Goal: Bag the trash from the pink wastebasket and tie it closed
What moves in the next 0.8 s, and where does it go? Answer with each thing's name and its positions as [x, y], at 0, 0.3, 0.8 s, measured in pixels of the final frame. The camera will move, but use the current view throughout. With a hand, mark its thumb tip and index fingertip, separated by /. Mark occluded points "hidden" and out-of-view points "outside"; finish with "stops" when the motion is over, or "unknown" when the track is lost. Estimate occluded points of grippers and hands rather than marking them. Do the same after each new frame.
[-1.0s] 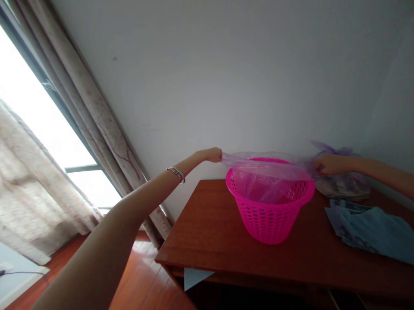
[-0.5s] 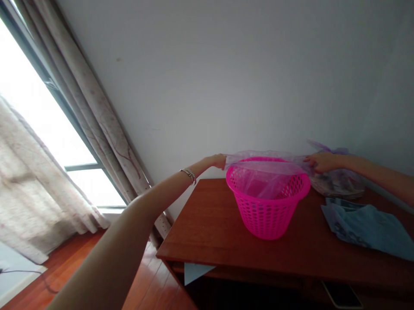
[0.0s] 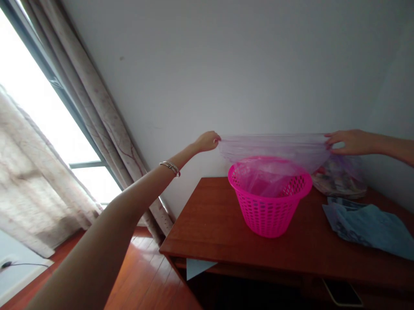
empty translucent purple plastic bag: [272, 157] [275, 151] [289, 155]
left hand: [216, 143]/[221, 144] [209, 128]/[212, 130] [217, 124]/[219, 127]

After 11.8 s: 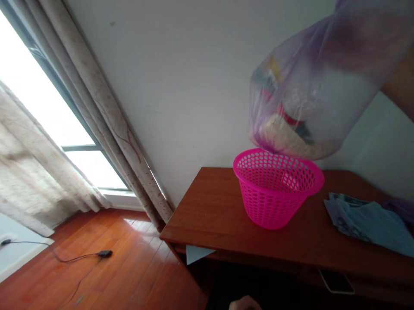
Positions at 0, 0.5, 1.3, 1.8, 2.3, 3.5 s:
purple plastic bag filled with trash: hidden [282, 154] [272, 175] [273, 177] [269, 172] [272, 169]

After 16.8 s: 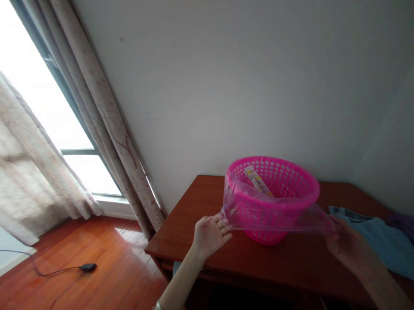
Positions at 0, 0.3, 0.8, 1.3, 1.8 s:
purple plastic bag filled with trash: [267, 198] [265, 199] [267, 197] [270, 186] [269, 178]
left hand: [214, 219]/[222, 216] [215, 215]/[224, 211] [219, 203]/[229, 193] [226, 166]/[231, 164] [221, 150]/[220, 148]
right hand: [326, 221]/[326, 215] [323, 215]/[324, 213] [332, 207]/[335, 199] [332, 180]/[333, 179] [327, 157]/[325, 160]

